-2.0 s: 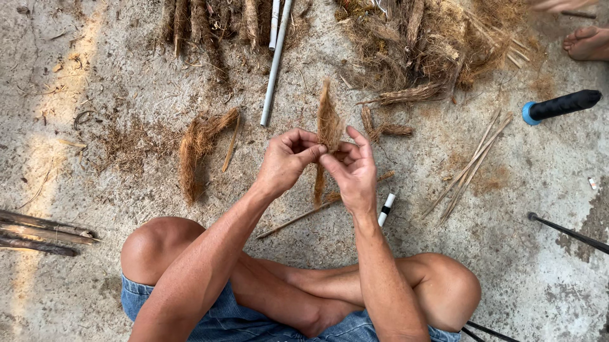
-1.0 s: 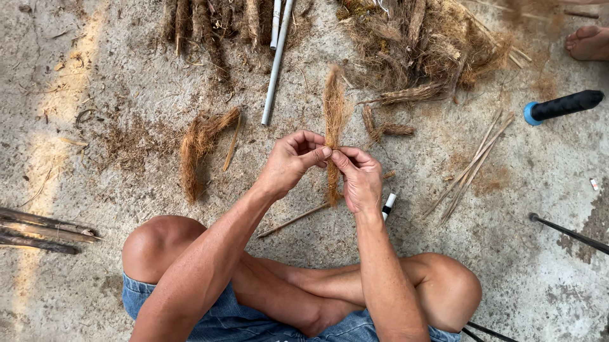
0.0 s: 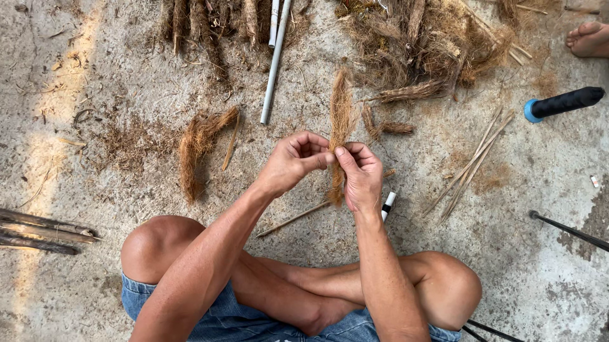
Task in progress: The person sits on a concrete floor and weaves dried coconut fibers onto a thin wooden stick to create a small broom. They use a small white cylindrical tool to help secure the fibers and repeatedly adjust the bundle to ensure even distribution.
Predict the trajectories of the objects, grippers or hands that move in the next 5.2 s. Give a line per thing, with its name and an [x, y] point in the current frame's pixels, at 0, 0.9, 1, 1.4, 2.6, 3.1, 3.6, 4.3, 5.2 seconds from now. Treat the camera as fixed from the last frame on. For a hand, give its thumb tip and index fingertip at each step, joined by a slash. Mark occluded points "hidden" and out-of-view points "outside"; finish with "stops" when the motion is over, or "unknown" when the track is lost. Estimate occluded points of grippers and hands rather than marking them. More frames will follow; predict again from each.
long tuft of coconut fiber: [338, 138] [331, 133] [334, 133] [331, 130] [323, 136] [327, 132] [332, 136] stops
left hand: [328, 158]/[329, 148] [322, 150]/[321, 135] [322, 150]/[321, 133] [321, 147]/[317, 125] [321, 146]/[317, 135] [321, 149]/[320, 146] [323, 153]/[324, 146] [325, 150]/[327, 149] [323, 147]/[326, 148]
right hand: [341, 152]/[341, 149] [340, 154]/[339, 151] [342, 153]/[342, 149] [333, 158]/[334, 152] [329, 161]/[332, 150] [330, 154]/[330, 148] [336, 155]/[336, 149] stops

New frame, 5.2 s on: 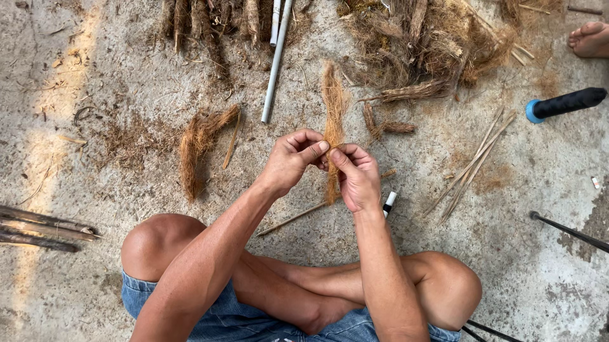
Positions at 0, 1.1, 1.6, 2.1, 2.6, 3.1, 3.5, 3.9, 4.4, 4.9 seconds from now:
long tuft of coconut fiber: [333, 133] [327, 134] [319, 129] [329, 141] [325, 135] [322, 138] [324, 136] [319, 136] stops
left hand: [325, 145]/[327, 145] [322, 148]/[321, 137] [317, 139]/[312, 128] [323, 152]/[322, 132] [318, 144]/[314, 128] [317, 139]/[315, 134] [316, 146]/[318, 132] [317, 139]/[316, 135] [317, 140]/[316, 140] [314, 135]/[315, 135]
right hand: [337, 153]/[336, 151] [337, 156]/[338, 150] [331, 158]/[331, 146] [337, 154]/[339, 152] [331, 157]/[334, 144] [322, 159]/[335, 138] [325, 155]/[326, 148] [322, 158]/[322, 154] [325, 170]/[326, 161] [323, 169]/[325, 163]

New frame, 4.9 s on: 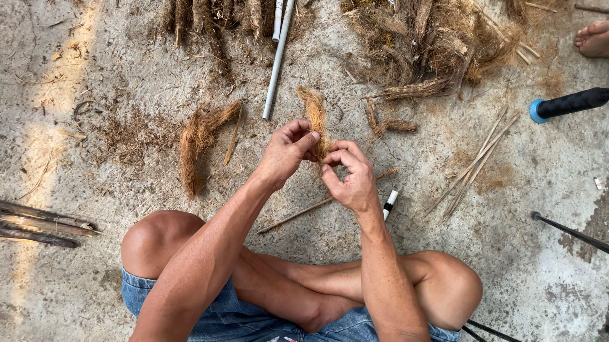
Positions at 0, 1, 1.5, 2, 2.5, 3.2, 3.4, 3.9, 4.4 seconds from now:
long tuft of coconut fiber: [319, 131] [324, 125] [339, 134] [337, 133] [351, 139] [333, 163] [334, 162] [328, 166] [336, 167]
left hand: [316, 133]/[318, 133] [322, 139]/[324, 127] [328, 160]/[334, 132] [327, 142]/[331, 132] [334, 152]/[334, 145] [333, 150]/[335, 147] [332, 153]/[333, 149] [335, 151]/[337, 143] [338, 168]/[345, 159]
right hand: [325, 167]/[327, 161] [329, 157]/[340, 137] [339, 151]/[343, 135] [331, 157]/[330, 153] [348, 148]/[349, 137] [350, 149]/[349, 142] [348, 151]/[349, 142] [340, 153]/[341, 144] [346, 157]/[351, 143]

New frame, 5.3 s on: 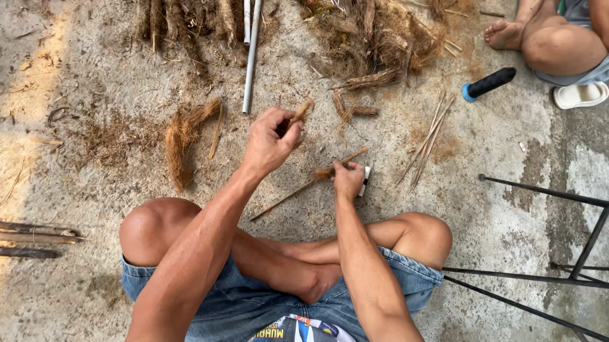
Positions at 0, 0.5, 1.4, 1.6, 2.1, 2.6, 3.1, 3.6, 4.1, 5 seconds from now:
long tuft of coconut fiber: [292, 120] [297, 127] [313, 164] [314, 164] [311, 163] [264, 154] [262, 170] [260, 174] [263, 179] [239, 186]
thin stick wrapped with fiber: [312, 182] [331, 167] [348, 167] [348, 168] [348, 167] [353, 166] [348, 170] [349, 170] [344, 172] [339, 173]
left hand: [298, 124]/[298, 122] [299, 133]/[301, 126] [331, 168]/[342, 152] [330, 171]/[344, 154] [328, 172]/[344, 152] [287, 139]/[303, 133] [287, 159]/[298, 158] [285, 162]/[294, 157] [293, 176]/[294, 164] [344, 157]/[343, 166]
right hand: [337, 159]/[348, 161] [353, 153]/[354, 157] [374, 153]/[371, 161] [375, 153]/[372, 160] [376, 153]/[372, 159] [385, 154]/[381, 161] [381, 157]/[376, 161] [379, 157]/[376, 160] [377, 157]/[374, 160] [361, 157]/[359, 162]

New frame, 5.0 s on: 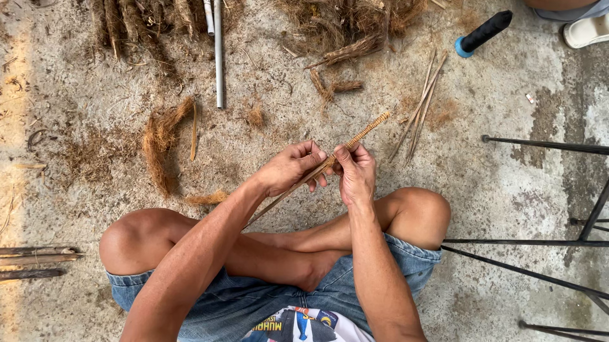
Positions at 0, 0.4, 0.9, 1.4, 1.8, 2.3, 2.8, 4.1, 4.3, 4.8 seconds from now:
thin stick wrapped with fiber: [319, 169] [321, 168] [319, 168] [321, 166] [324, 164] [318, 156] [320, 148] [314, 142] [313, 143] [308, 147]
left hand: [322, 151]/[322, 161] [313, 151]/[329, 154] [320, 151]/[326, 156] [325, 151]/[329, 164] [327, 151]/[333, 165] [324, 146]/[328, 159] [324, 148]/[324, 137] [313, 137]/[316, 139] [313, 136]/[316, 138] [309, 134]/[309, 137]
right hand: [341, 148]/[342, 153] [347, 145]/[348, 148] [346, 140]/[347, 143] [347, 138]/[346, 142] [346, 138]/[347, 142] [349, 133]/[349, 130] [336, 144]/[335, 140] [329, 151]/[321, 135] [326, 149]/[322, 136] [330, 144]/[328, 139]

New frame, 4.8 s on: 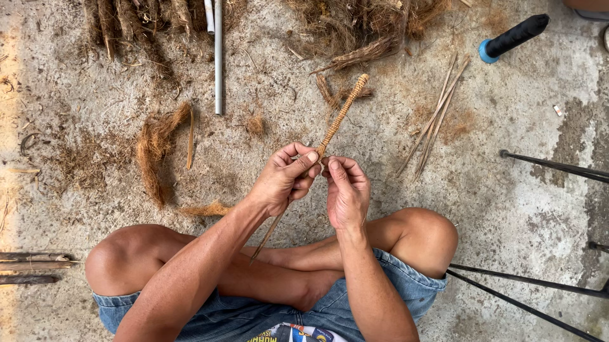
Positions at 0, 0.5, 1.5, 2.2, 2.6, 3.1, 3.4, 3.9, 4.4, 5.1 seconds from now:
thin stick wrapped with fiber: [311, 167] [315, 170] [324, 168] [325, 174] [328, 170] stops
left hand: [313, 155]/[312, 158] [318, 161]/[319, 162] [325, 171]/[324, 171] [313, 170]/[321, 173] [324, 185]/[322, 173] [323, 179]/[323, 175] [323, 179]/[324, 174] [319, 174]/[325, 168] [319, 180]/[321, 169] [320, 169]/[312, 183]
right hand: [336, 164]/[333, 159] [336, 164]/[328, 161] [337, 167]/[333, 159] [344, 165]/[338, 160] [347, 160]/[343, 156] stops

